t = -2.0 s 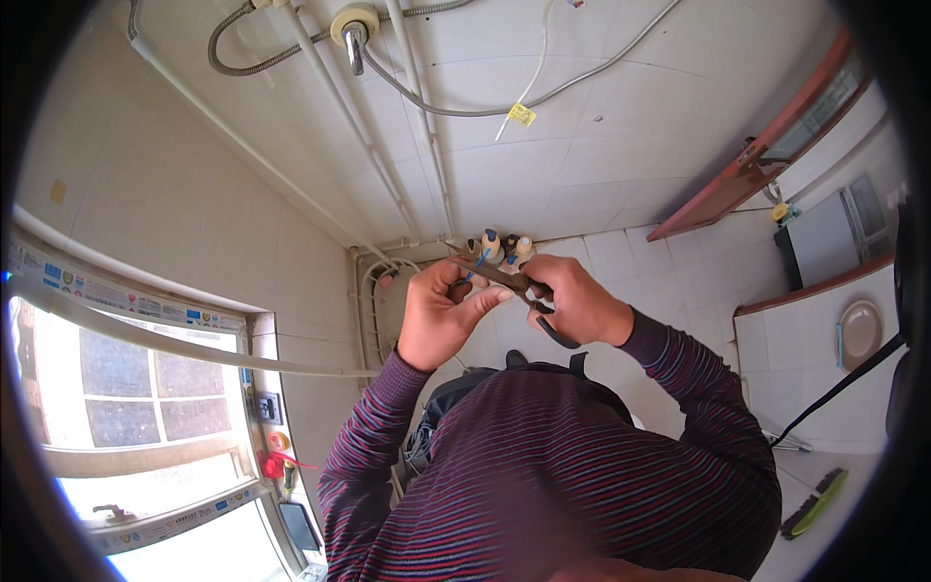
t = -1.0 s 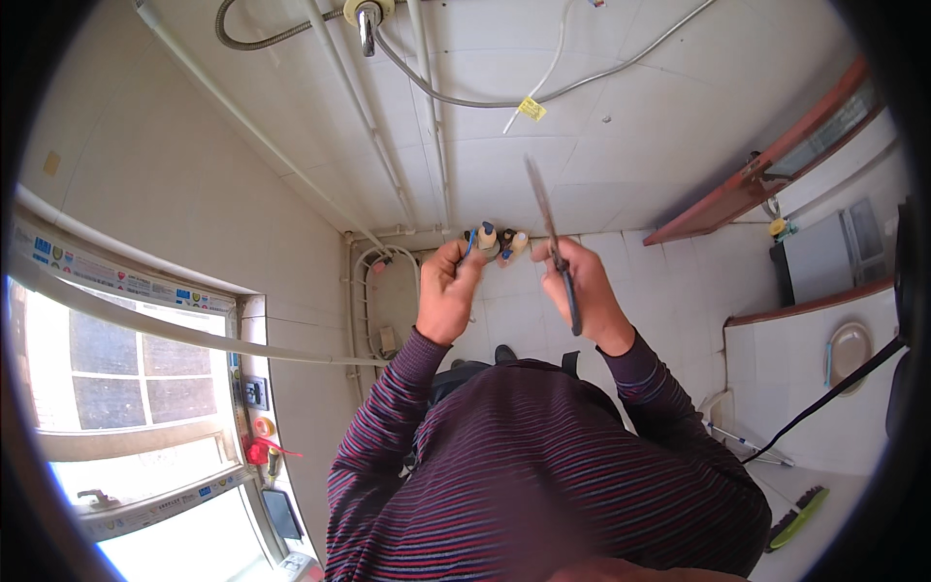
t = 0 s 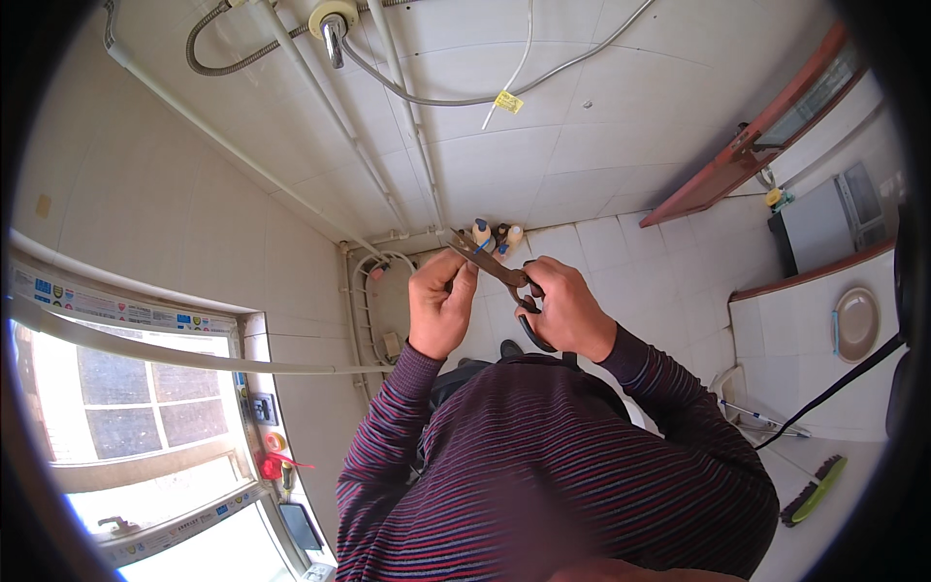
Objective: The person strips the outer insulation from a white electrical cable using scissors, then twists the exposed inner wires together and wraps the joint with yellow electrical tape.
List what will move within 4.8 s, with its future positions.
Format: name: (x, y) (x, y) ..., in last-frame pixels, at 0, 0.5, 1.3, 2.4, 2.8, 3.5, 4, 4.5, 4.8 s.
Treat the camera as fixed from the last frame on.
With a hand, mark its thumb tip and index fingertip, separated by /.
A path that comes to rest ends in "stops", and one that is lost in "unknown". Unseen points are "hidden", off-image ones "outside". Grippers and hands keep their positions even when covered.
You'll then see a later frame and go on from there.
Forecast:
short white cord with exposed colored wires: (464, 255) (469, 258) (453, 299) (467, 291) (438, 258) (448, 266) (448, 276) (460, 320) (463, 326)
left hand: (475, 264)/(469, 276) (513, 287)/(463, 287) (444, 259)/(444, 234) (444, 244)/(460, 247) (449, 251)/(459, 258) (460, 262)/(461, 268) (461, 270)/(464, 283) (458, 277)/(471, 293) (456, 280)/(470, 304)
right hand: (521, 310)/(526, 286) (525, 317)/(527, 305) (521, 297)/(514, 289) (478, 286)/(492, 283) (503, 299)/(514, 278) (505, 314)/(514, 295) (511, 318)/(514, 293) (520, 313)/(518, 283) (524, 315)/(520, 291)

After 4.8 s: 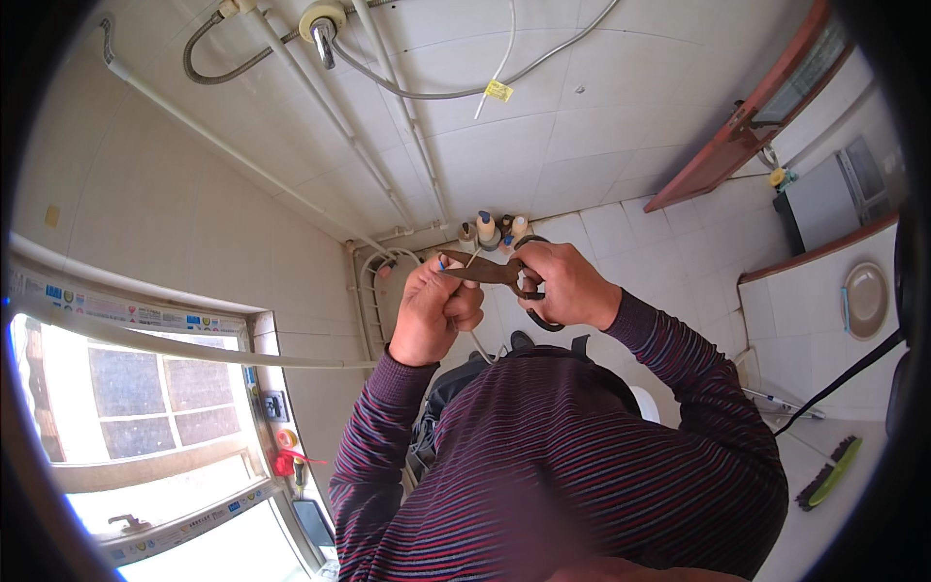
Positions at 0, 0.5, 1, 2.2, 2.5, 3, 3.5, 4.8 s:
large rusty scissors with black handles: (503, 275) (516, 292) (517, 288) (601, 200) (589, 121) (594, 97) (610, 104) (613, 197)
long white electrical cable: (508, 51) (508, 51) (508, 51) (538, 19) (595, 24) (576, 26) (575, 44) (649, 39)
short white cord with exposed colored wires: (458, 306) (457, 274) (456, 272) (485, 181) (528, 183) (527, 203) (530, 222) (571, 188)
yellow label tag: (499, 90) (499, 90) (499, 90) (528, 96) (576, 94) (571, 92) (577, 107) (650, 140)
left hand: (449, 260)/(464, 284) (511, 279)/(472, 290) (502, 267)/(462, 287) (500, 127)/(500, 127) (543, 148)/(546, 152) (542, 155)/(547, 160) (547, 165)/(559, 170) (602, 193)/(607, 178)
right hand: (522, 296)/(516, 272) (525, 319)/(514, 315) (518, 308)/(509, 306) (583, 209)/(585, 213) (559, 132)/(566, 129) (560, 122)/(569, 116) (584, 118)/(589, 130) (597, 227)/(625, 213)

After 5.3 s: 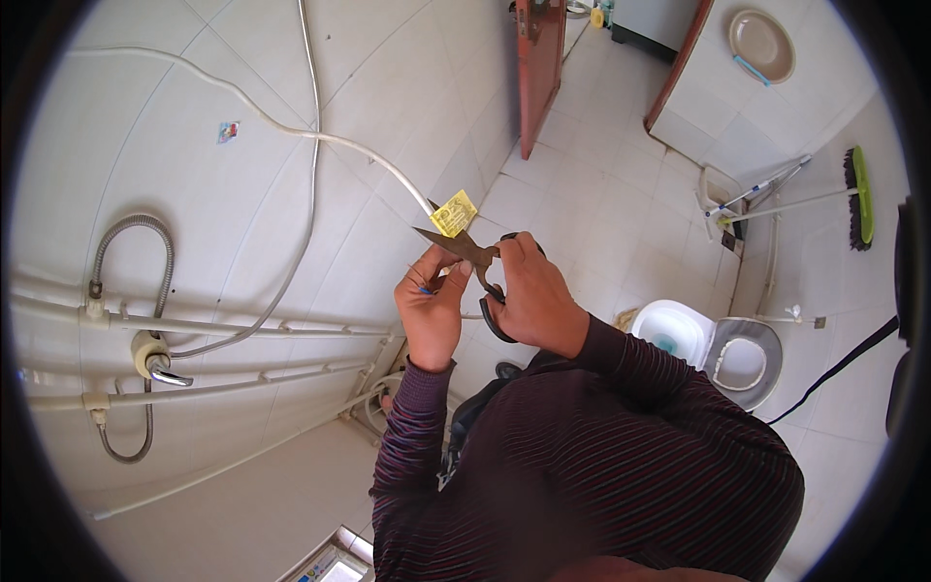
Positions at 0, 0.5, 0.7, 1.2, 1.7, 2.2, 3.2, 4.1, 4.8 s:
large rusty scissors with black handles: (480, 258) (476, 266) (477, 265) (488, 242) (414, 268) (438, 229) (201, 161) (320, 230) (324, 227)
long white electrical cable: (329, 138) (312, 153) (307, 161) (340, 159) (328, 196) (314, 228) (159, 276) (166, 166) (166, 208)
short white cord with exposed colored wires: (428, 291) (425, 299) (429, 304) (418, 322) (426, 378) (404, 397) (302, 342) (371, 338) (354, 308)
yellow label tag: (454, 214) (449, 226) (447, 220) (419, 259) (396, 286) (397, 237) hidden hidden hidden
left hand: (461, 267)/(459, 249) (455, 271)/(444, 246) (456, 277)/(443, 247) (434, 302)/(430, 273) (412, 327)/(401, 300) (391, 354)/(380, 326) (316, 298)/(314, 287) (283, 248)/(281, 236) (290, 246)/(291, 234)
right hand: (489, 297)/(503, 257) (489, 303)/(498, 274) (494, 299)/(502, 277) (471, 271)/(475, 272) (410, 300)/(414, 303) (431, 262)/(429, 260) (200, 262)/(222, 248) (363, 263)/(358, 215) (365, 259)/(359, 214)

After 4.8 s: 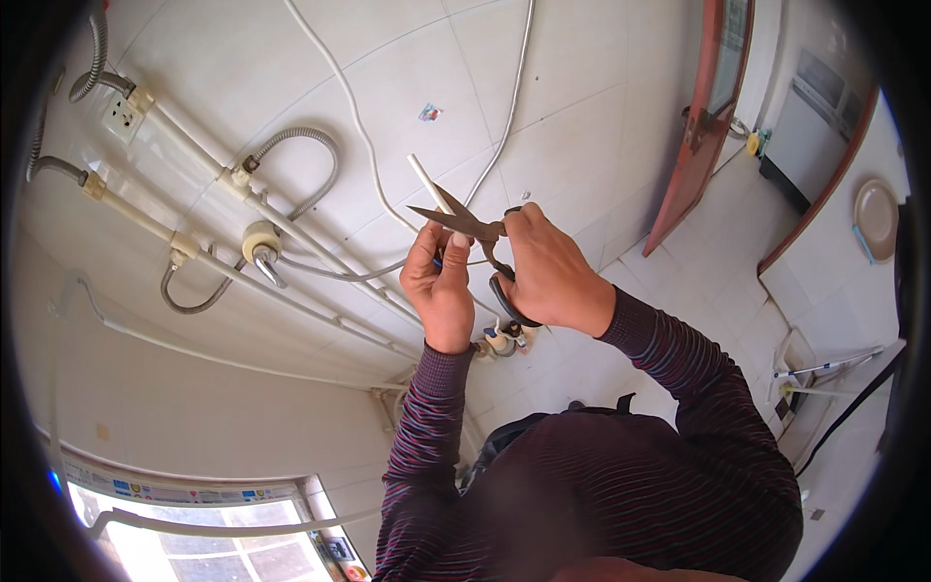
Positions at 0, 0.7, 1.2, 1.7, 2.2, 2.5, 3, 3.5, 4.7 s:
large rusty scissors with black handles: (484, 233) (505, 253) (514, 261) (501, 260) (506, 269) (524, 280) (505, 274) (503, 277) (512, 283)
long white electrical cable: (368, 145) (377, 151) (366, 153) (371, 147) (383, 148) (396, 144) (398, 147) (379, 155) (395, 152)
short white cord with exposed colored wires: (480, 304) (472, 343) (466, 342) (485, 328) (489, 336) (490, 338) (487, 343) (481, 338) (489, 345)
left hand: (457, 232)/(460, 224) (460, 251)/(468, 244) (460, 249)/(469, 260) (468, 257)/(480, 261) (468, 260)/(470, 267) (469, 259)/(467, 272) (472, 266)/(485, 262) (464, 267)/(477, 266) (461, 273)/(476, 282)
right hand: (503, 273)/(516, 237) (527, 288)/(539, 273) (536, 293)/(541, 277) (522, 298)/(537, 263) (526, 302)/(540, 283) (536, 320)/(553, 313) (527, 308)/(540, 282) (526, 312)/(541, 282) (525, 319)/(537, 296)

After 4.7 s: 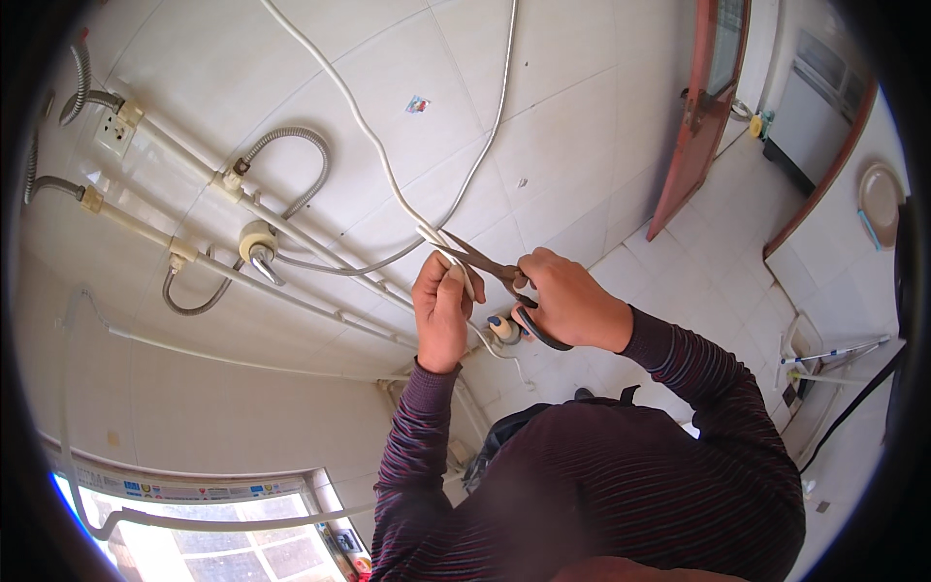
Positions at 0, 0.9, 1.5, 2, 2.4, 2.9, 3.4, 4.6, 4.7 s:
long white electrical cable: (380, 147) (394, 142) (394, 145) (388, 145) (398, 144) (381, 143) (407, 139) (429, 150) (431, 157)
right hand: (519, 310)/(531, 286) (519, 312)/(532, 279) (518, 314)/(532, 280) (517, 313)/(531, 280) (513, 311)/(531, 287) (521, 305)/(532, 273) (519, 299)/(536, 266) (520, 311)/(535, 296) (524, 311)/(540, 308)

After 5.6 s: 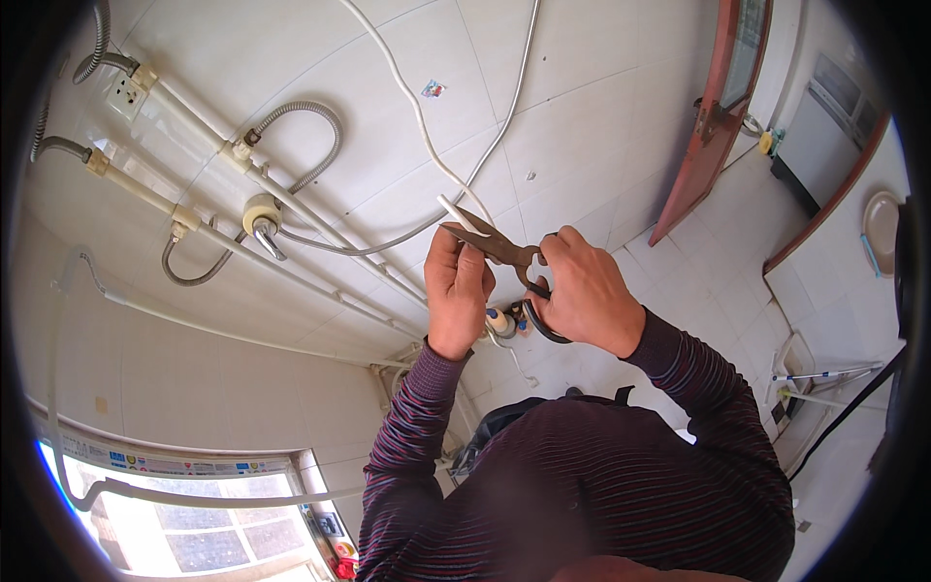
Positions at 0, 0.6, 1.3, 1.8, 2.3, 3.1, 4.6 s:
large rusty scissors with black handles: (516, 256) (529, 274) (516, 263) (530, 280) (514, 275) (519, 283) (522, 318)
long white electrical cable: (422, 125) (430, 135) (433, 135) (453, 140) (436, 144) (413, 153) (474, 175)
left hand: (471, 241)/(484, 233) (466, 239)/(474, 251) (477, 250)/(491, 249) (464, 262)/(467, 277) (482, 269)/(496, 273) (481, 278)/(495, 286) (465, 304)/(461, 324)
right hand: (536, 292)/(554, 265) (532, 299)/(537, 308) (528, 298)/(546, 275) (534, 312)/(550, 313) (531, 309)/(544, 279) (530, 318)/(546, 295) (528, 349)/(538, 346)

